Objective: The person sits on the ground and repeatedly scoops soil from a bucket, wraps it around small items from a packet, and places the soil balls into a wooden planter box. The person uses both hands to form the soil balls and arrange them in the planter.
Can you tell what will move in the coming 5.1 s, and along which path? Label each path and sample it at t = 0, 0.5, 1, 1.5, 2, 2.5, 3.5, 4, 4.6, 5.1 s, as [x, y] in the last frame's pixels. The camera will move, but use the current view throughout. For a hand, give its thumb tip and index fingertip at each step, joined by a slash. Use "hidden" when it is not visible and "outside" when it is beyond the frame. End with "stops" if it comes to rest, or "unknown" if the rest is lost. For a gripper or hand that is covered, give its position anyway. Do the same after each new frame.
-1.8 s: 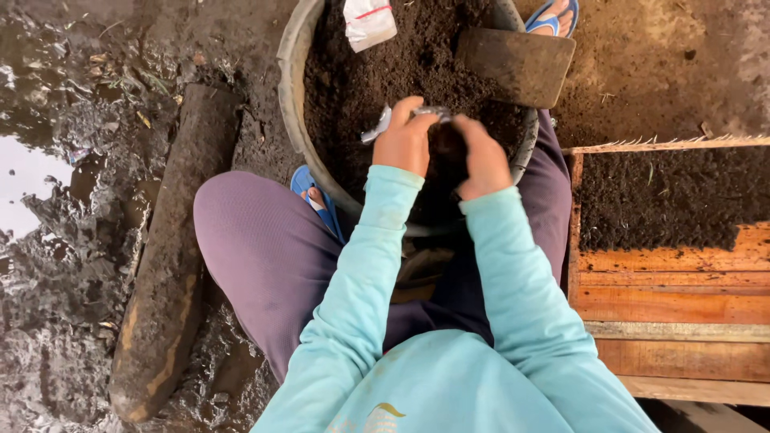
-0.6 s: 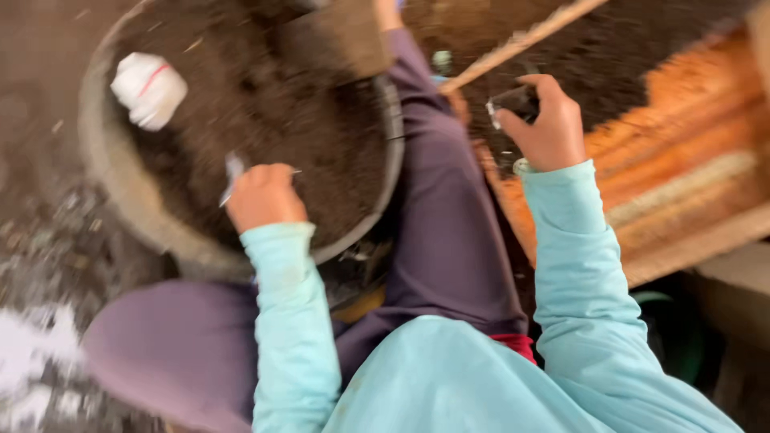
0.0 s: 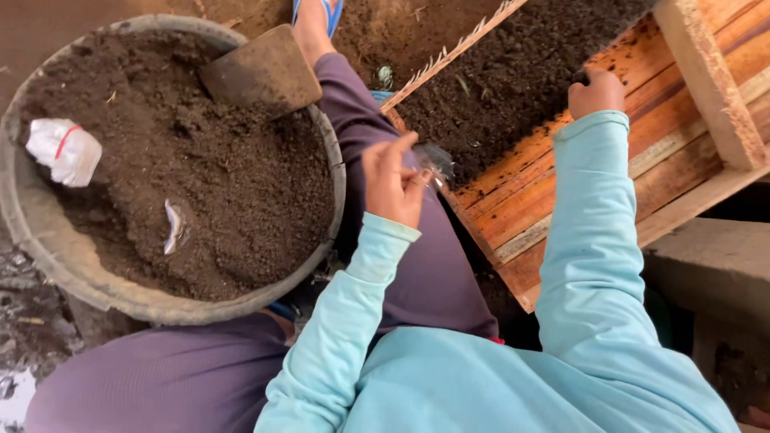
small clear plastic seedling bag: [433, 164] [217, 215] [208, 245] [200, 204] [235, 206] [336, 176] hidden hidden hidden hidden
small clear plastic seedling bag: hidden hidden hidden hidden hidden hidden hidden hidden [190, 230] [210, 192]
left hand: [424, 174]/[414, 139] [225, 220]/[182, 201] [181, 247]/[160, 223] [190, 216]/[191, 208] [250, 219]/[246, 207] [288, 198]/[277, 193] [161, 238]/[127, 227] [163, 237]/[166, 240] [182, 237]/[174, 238] [204, 208]/[200, 193]
right hand: [577, 85]/[588, 69] [231, 218]/[228, 206] [207, 228]/[216, 227] [200, 197]/[207, 198] [214, 188]/[195, 183] [332, 193]/[326, 165] [401, 80]/[388, 58] [202, 211]/[222, 208] [202, 213]/[200, 208] [207, 191]/[220, 186]

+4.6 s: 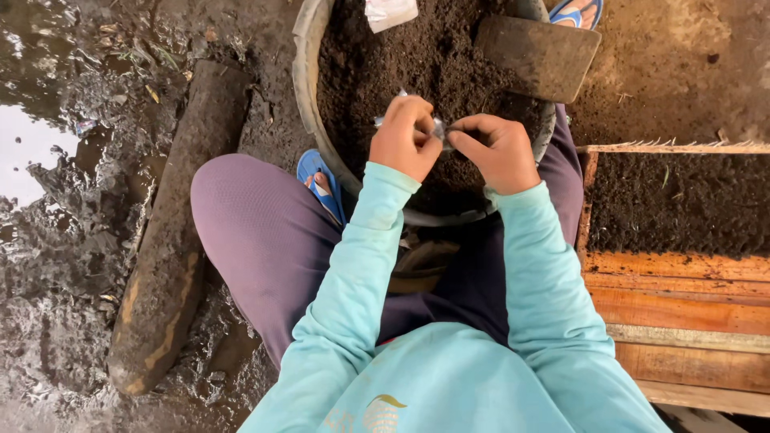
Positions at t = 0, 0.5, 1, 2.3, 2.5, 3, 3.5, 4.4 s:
small clear plastic seedling bag: [438, 132] [452, 115] [465, 137] hidden hidden hidden hidden hidden
small clear plastic seedling bag: hidden hidden hidden hidden hidden hidden [442, 126] [470, 139]
left hand: [431, 133]/[429, 129] [437, 123]/[444, 110] [458, 153]/[457, 135] [434, 129]/[433, 102] [391, 121]/[393, 115] [398, 117]/[395, 124] [427, 122]/[423, 131] [463, 146]/[463, 123]
right hand: [456, 127]/[453, 121] [470, 114]/[472, 116] [492, 131]/[472, 99] [750, 192]/[757, 188] [505, 90]/[507, 68] [430, 121]/[430, 98] [451, 139]/[452, 106] [534, 75]/[522, 78]

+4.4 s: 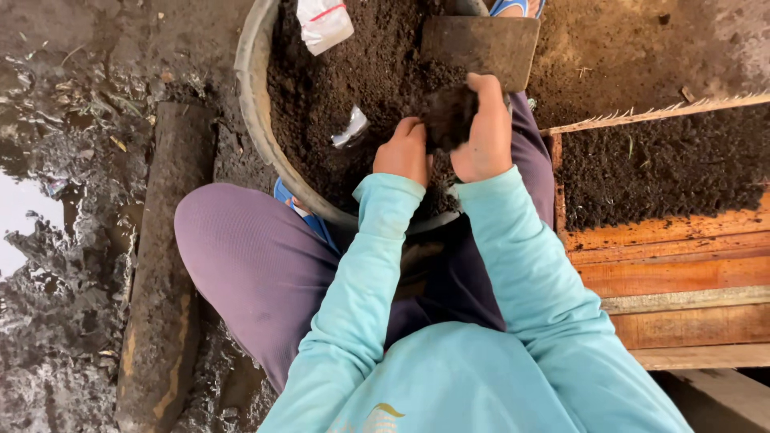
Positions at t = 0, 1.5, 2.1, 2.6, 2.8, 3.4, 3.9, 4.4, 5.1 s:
white bundle of plastic bags with red band: [325, 23] [325, 23] [325, 23] [325, 23] [287, 37] [283, 76] stops
small clear plastic seedling bag: [431, 144] outside hidden hidden hidden hidden hidden hidden hidden
small clear plastic seedling bag: hidden hidden hidden hidden hidden hidden [362, 124] [373, 124] [428, 133]
left hand: [424, 152]/[421, 130] [596, 246]/[625, 225] [458, 138]/[463, 124] [357, 86]/[337, 42] [323, 60]/[320, 28] [348, 129]/[339, 119] [365, 129]/[360, 132] [359, 117]/[361, 122] [421, 141]/[414, 130]
right hand: [475, 78]/[464, 82] outside [680, 103]/[691, 84] outside [335, 13]/[345, 28] [405, 113]/[403, 107] [405, 142]/[407, 131] [424, 127]/[450, 114] [471, 99]/[454, 82]

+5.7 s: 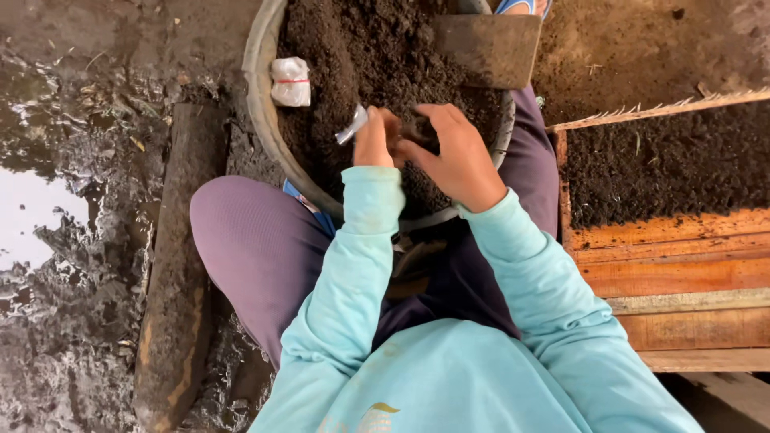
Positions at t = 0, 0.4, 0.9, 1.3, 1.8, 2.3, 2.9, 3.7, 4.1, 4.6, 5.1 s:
small clear plastic seedling bag: [395, 137] [367, 126] [428, 146] [467, 128] outside hidden hidden hidden hidden hidden hidden
small clear plastic seedling bag: hidden hidden hidden hidden hidden hidden hidden [404, 138] [424, 136] [409, 147] [408, 144]
left hand: [378, 113]/[396, 125] [339, 111]/[368, 117] [397, 126]/[430, 143] [445, 115]/[449, 109] [606, 251]/[642, 238] [603, 223]/[608, 197] [358, 139]/[349, 141] [378, 124]/[386, 130] [408, 155]/[410, 127] [408, 156]/[401, 138] [376, 130]/[398, 140]
right hand: [405, 143]/[417, 109] [406, 173]/[410, 146] [456, 83]/[443, 86] [471, 144]/[479, 113] outside outside [392, 136]/[402, 118] [392, 151]/[418, 134] [446, 67]/[447, 70] [428, 162]/[406, 103] [420, 115]/[432, 95]

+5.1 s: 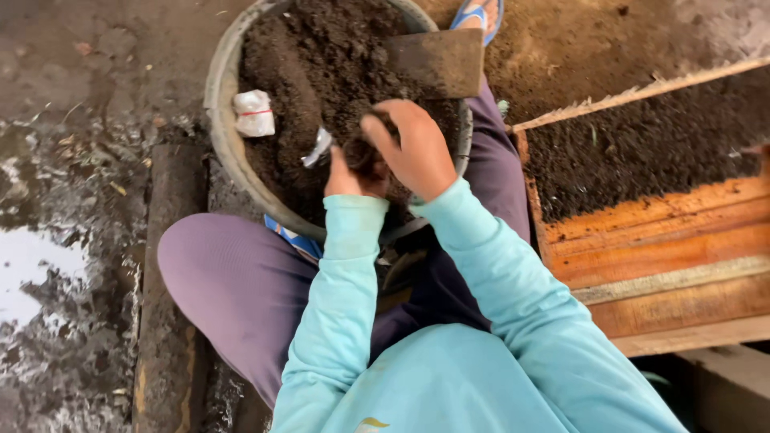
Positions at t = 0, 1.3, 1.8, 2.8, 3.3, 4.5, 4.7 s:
small clear plastic seedling bag: [365, 156] [766, 156] hidden hidden hidden hidden hidden
small clear plastic seedling bag: hidden hidden hidden [336, 149] [354, 123] [551, 134] outside
left hand: [335, 147]/[359, 154] [587, 249]/[600, 216] [572, 245]/[594, 219] [335, 149]/[333, 151] [346, 136]/[348, 128] [465, 147]/[469, 132] [580, 218]/[612, 205]
right hand: [367, 127]/[377, 108] [751, 162]/outside [745, 158]/[741, 144] [343, 148]/[342, 143] [363, 149]/[373, 151] [528, 145]/[549, 120] outside

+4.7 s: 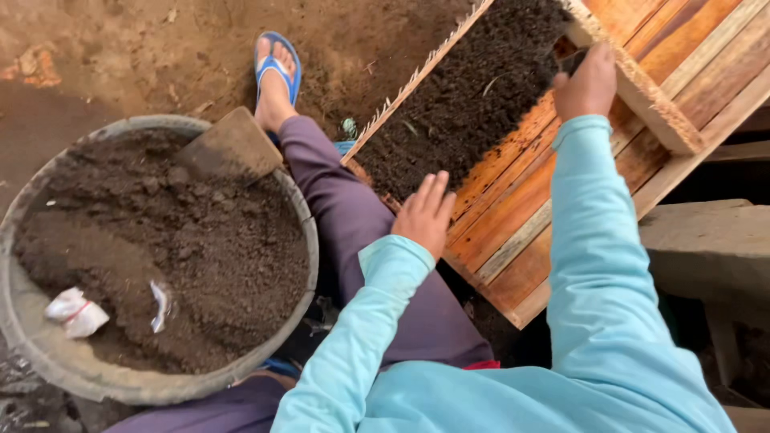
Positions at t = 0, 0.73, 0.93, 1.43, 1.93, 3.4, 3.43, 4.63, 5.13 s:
small clear plastic seedling bag: hidden hidden hidden hidden [167, 315] [210, 276] [210, 278] [463, 108] [574, 50]
left hand: [437, 217]/[453, 193] [294, 246]/[290, 225] [171, 309]/[126, 310] [158, 319]/[156, 326] [154, 321]/[144, 329] [208, 286]/[200, 269] [207, 287]/[199, 270] [367, 222]/[368, 208] [447, 225]/[458, 203]

